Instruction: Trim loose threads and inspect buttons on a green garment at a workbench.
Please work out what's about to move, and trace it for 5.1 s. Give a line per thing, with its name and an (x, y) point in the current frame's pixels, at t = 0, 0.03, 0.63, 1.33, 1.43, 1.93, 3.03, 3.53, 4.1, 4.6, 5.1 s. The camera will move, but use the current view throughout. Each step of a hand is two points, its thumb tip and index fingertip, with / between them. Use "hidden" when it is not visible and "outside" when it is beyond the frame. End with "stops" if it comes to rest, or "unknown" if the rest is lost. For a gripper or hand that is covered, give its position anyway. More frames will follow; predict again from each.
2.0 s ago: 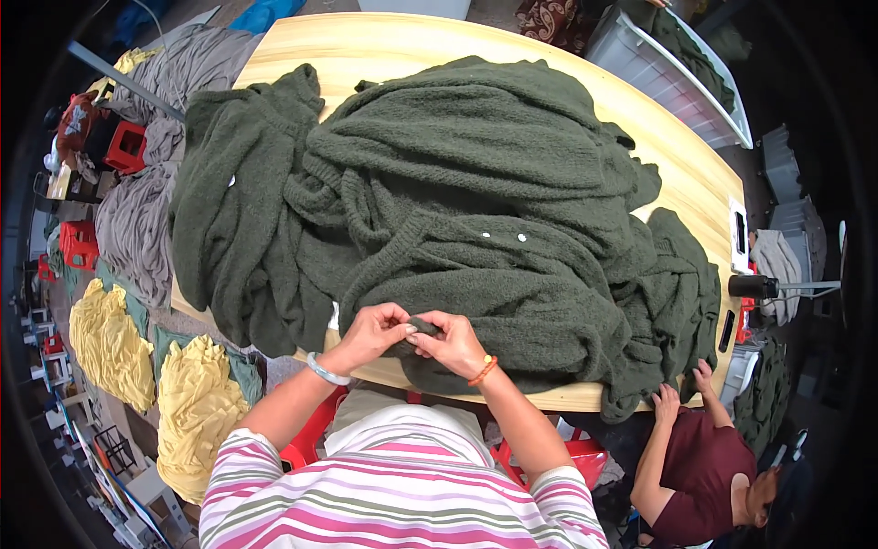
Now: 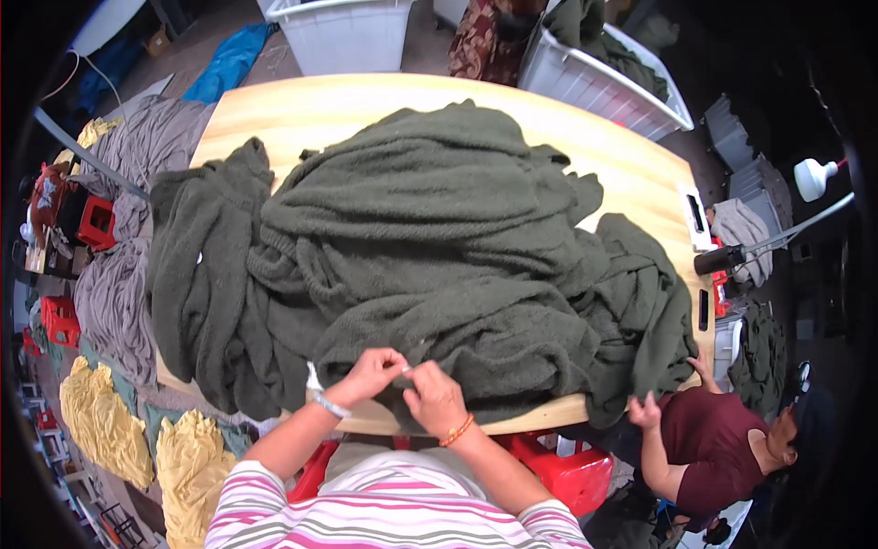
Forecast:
dark green knit cardigan: (453, 343) (454, 343) (456, 342) (464, 371) (469, 384) (449, 388) (431, 377) (437, 384) (430, 387) stops
left hand: (406, 366)/(407, 368) (406, 367)/(406, 369) (403, 365)/(408, 370) (394, 371)/(400, 377) (396, 375)/(402, 379) (398, 382)/(405, 385) (403, 401)/(404, 396) (403, 404)/(403, 399) (402, 410)/(399, 405) (400, 419)/(396, 416) (398, 418)/(397, 416)
right hand: (410, 392)/(411, 377) (408, 395)/(408, 379) (414, 385)/(413, 368) (409, 391)/(405, 374) (409, 393)/(404, 374) (413, 402)/(407, 385) (423, 407)/(414, 398) (429, 408)/(421, 400) (413, 413)/(412, 416) stops

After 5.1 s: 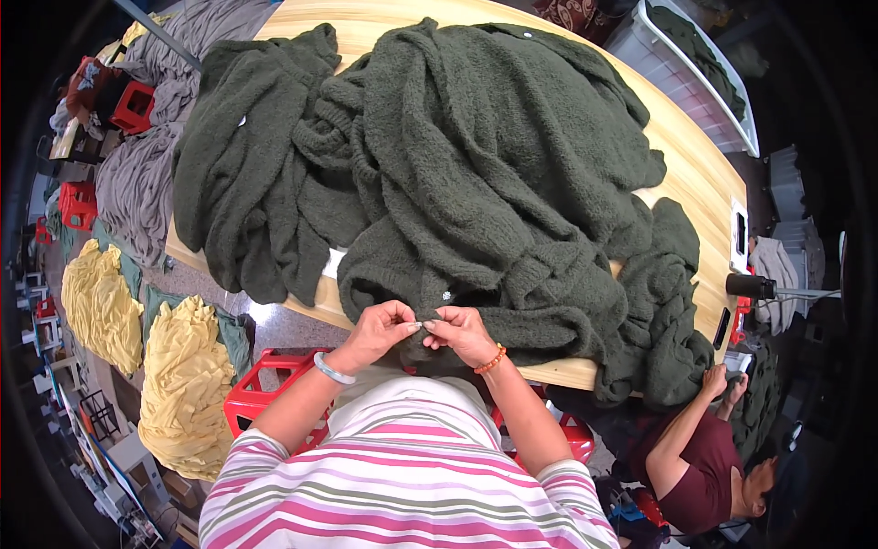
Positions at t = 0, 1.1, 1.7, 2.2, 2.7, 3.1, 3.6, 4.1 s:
dark green knit cardigan: (456, 296) (457, 306) (471, 306) (471, 316) (472, 309) (468, 308) stops
left hand: (414, 326)/(413, 323) (410, 326)/(416, 316) (426, 293)/(427, 285) (434, 320)/(435, 321) stops
right hand: (429, 323)/(425, 324) (427, 330)/(427, 322) (429, 318)/(429, 311) (443, 340)/(446, 327) (448, 331)/(450, 316) (446, 331)/(446, 318) stops

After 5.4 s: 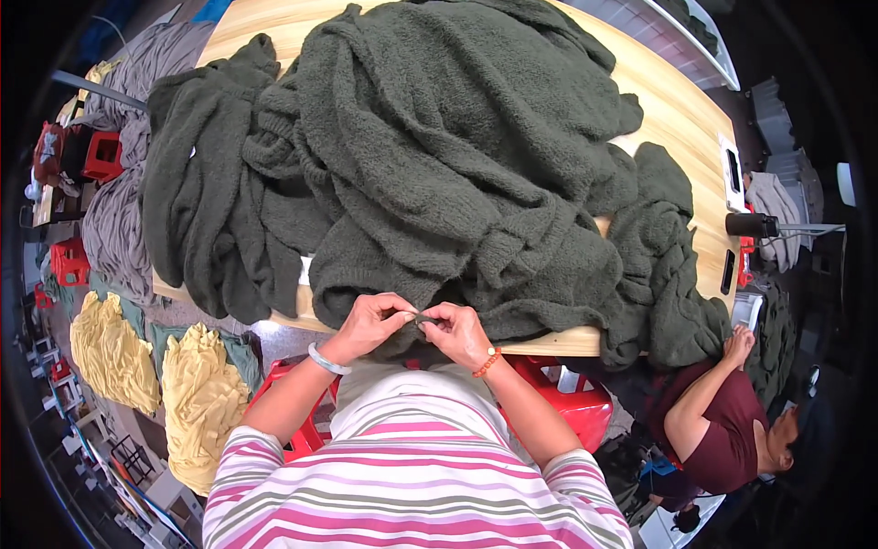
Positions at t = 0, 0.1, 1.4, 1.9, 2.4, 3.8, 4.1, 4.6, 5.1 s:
dark green knit cardigan: (443, 294) (443, 296) (445, 268) (457, 285) (456, 283) (446, 286) stops
left hand: (408, 315)/(415, 313) (409, 316)/(415, 314) (386, 284)/(389, 283) (407, 304)/(410, 295) (422, 304)/(425, 298) (411, 307)/(415, 307) (413, 314)/(418, 314) (416, 308)/(418, 309) (403, 320)/(401, 311)
right hand: (423, 327)/(422, 322) (422, 326)/(422, 321) (401, 296)/(400, 303) (414, 310)/(421, 299) (437, 307)/(439, 298) (435, 318)/(429, 311) (433, 327)/(426, 321) (429, 327)/(425, 325) (419, 319)/(419, 317)

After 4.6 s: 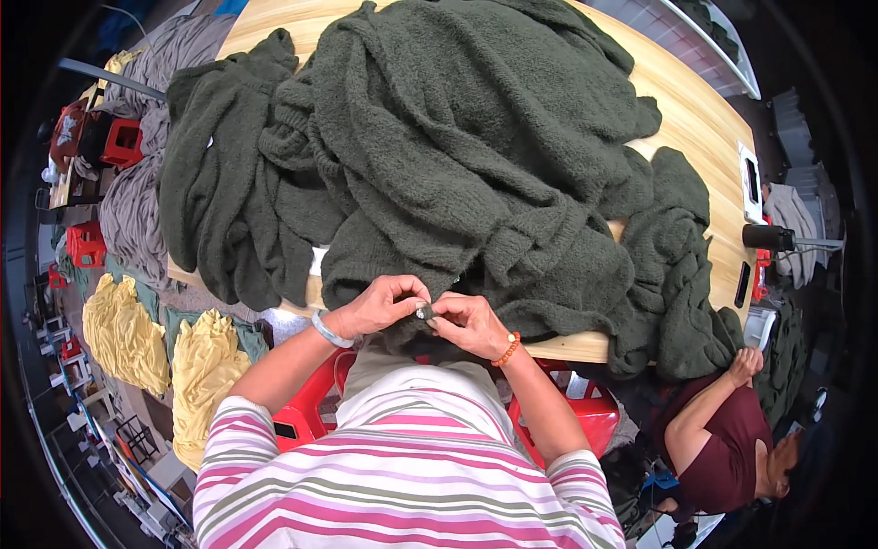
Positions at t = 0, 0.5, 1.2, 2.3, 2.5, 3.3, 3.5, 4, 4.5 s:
dark green knit cardigan: (453, 284) (451, 281) (446, 273) (441, 278) (441, 279) (438, 286) (436, 288) stops
left hand: (421, 304)/(423, 305) (408, 315)/(407, 306) (408, 309)/(403, 303) (408, 313)/(404, 308) (407, 321)/(403, 314) (404, 332)/(401, 326) (406, 334)/(402, 330) (400, 341)/(399, 338) (393, 335)/(396, 331)
right hand: (433, 323)/(429, 321) (423, 315)/(424, 313) (420, 307)/(419, 304) (420, 308)/(419, 303) (419, 312)/(417, 310) (419, 330)/(419, 323) (422, 333)/(419, 325) (417, 338)/(414, 332) (415, 331)/(414, 324)

